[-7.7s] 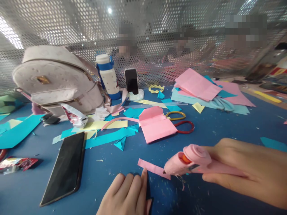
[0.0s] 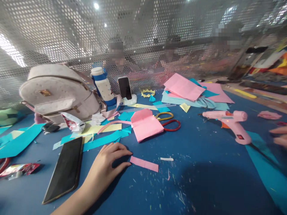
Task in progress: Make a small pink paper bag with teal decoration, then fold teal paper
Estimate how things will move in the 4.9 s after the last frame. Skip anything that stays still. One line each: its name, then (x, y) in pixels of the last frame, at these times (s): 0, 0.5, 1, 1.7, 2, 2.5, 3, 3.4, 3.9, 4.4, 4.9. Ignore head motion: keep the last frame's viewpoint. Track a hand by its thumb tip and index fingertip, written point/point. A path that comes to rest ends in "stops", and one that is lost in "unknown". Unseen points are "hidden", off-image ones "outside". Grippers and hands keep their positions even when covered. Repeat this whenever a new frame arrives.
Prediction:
short pink paper strip: (144, 164) (144, 164) (144, 164) (144, 164) (144, 162) (144, 161) (143, 160) (147, 164) (152, 130) (148, 129) (160, 140)
small pink paper bag with flap: (146, 125) (146, 125) (146, 125) (146, 125) (146, 125) (146, 125) (146, 125) (146, 125) (146, 125) (146, 125) (152, 134)
left hand: (129, 160)/(132, 155) (130, 159)/(132, 157) (130, 160)/(132, 157) (131, 161)/(132, 159) (131, 160)/(133, 159) (131, 159)/(133, 158) (132, 159)/(133, 158) (132, 162)/(129, 152) (128, 149)/(128, 147) (132, 122)/(137, 124) (146, 130)/(151, 133)

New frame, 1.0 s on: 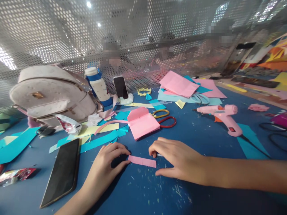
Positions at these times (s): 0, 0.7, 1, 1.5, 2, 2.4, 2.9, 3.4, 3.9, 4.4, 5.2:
short pink paper strip: (142, 161) (142, 161) (142, 159) (141, 158) (141, 157) (144, 161) (149, 127) (145, 126) (157, 136) (161, 153) (154, 145)
small pink paper bag with flap: (143, 124) (143, 124) (143, 124) (143, 124) (143, 124) (143, 124) (143, 124) (143, 124) (148, 131) (151, 139) (152, 141)
left hand: (128, 158)/(130, 155) (129, 159)/(130, 157) (129, 158)/(130, 156) (129, 157)/(130, 156) (130, 157)/(131, 155) (130, 159)/(127, 150) (125, 147)/(125, 146) (128, 120)/(133, 122) (143, 127)/(147, 130) (146, 142)/(145, 143) (146, 139)/(146, 144)
right hand: (158, 174)/(154, 158) (157, 171)/(153, 156) (155, 168)/(155, 161) (151, 159)/(153, 159) (150, 156)/(155, 159) (155, 150)/(158, 154) (156, 120)/(158, 121) (148, 122)/(152, 118) (160, 133)/(162, 131) (168, 148)/(169, 146) (161, 143)/(162, 141)

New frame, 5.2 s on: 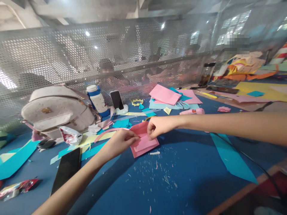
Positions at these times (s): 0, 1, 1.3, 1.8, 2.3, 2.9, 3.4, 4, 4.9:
left hand: (139, 139)/(139, 144) (143, 150)/(141, 144) (143, 150)/(141, 144) (143, 150)/(140, 143) (142, 149)/(139, 144) (142, 149)/(140, 144) (140, 147)/(141, 143) (140, 146)/(141, 147) (137, 147)/(141, 146)
right hand: (150, 141)/(151, 140) (151, 139)/(153, 138) (151, 137)/(153, 138) (152, 137)/(153, 137) (151, 136)/(151, 135) (153, 140)/(148, 133) (152, 141)/(151, 138) (149, 142)/(151, 141) (150, 142)/(148, 139)

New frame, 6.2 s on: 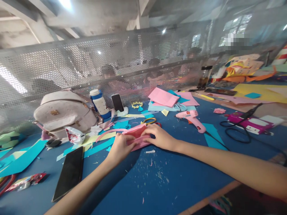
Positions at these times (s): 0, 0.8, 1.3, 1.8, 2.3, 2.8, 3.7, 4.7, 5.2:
short pink paper strip: (140, 140) (139, 141) (137, 132) (138, 130) (139, 134) (138, 138) (138, 147) (141, 144) (141, 143)
small pink paper bag with flap: (139, 137) (138, 139) (137, 130) (138, 130) (139, 138) (143, 140) (141, 149) (145, 143) (145, 142)
left hand: (139, 141)/(136, 146) (134, 142)/(136, 145) (129, 130)/(129, 122) (132, 130)/(134, 130) (135, 132)/(135, 128) (140, 135)/(139, 131) (138, 132)/(139, 131) (141, 138)/(136, 136) (141, 139)/(140, 142)
right hand: (143, 140)/(141, 138) (146, 138)/(141, 137) (145, 134)/(143, 131) (149, 130)/(143, 129) (144, 136)/(139, 120) (143, 137)/(141, 121) (143, 139)/(148, 138) (145, 132)/(150, 132) (145, 131)/(150, 132)

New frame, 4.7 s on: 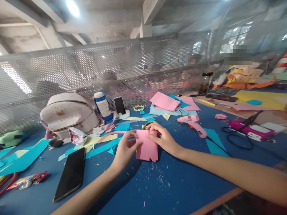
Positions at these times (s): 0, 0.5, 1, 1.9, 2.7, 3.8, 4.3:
left hand: (143, 141)/(138, 139) (143, 142)/(142, 145) (143, 143)/(141, 143) (144, 143)/(142, 145) (147, 144)/(143, 149) (147, 143)/(146, 142) (147, 143)/(145, 134)
right hand: (147, 134)/(152, 135) (147, 134)/(152, 135) (147, 134)/(151, 136) (147, 136)/(151, 136) (149, 132)/(150, 135) (150, 131)/(146, 125) (152, 129)/(147, 125)

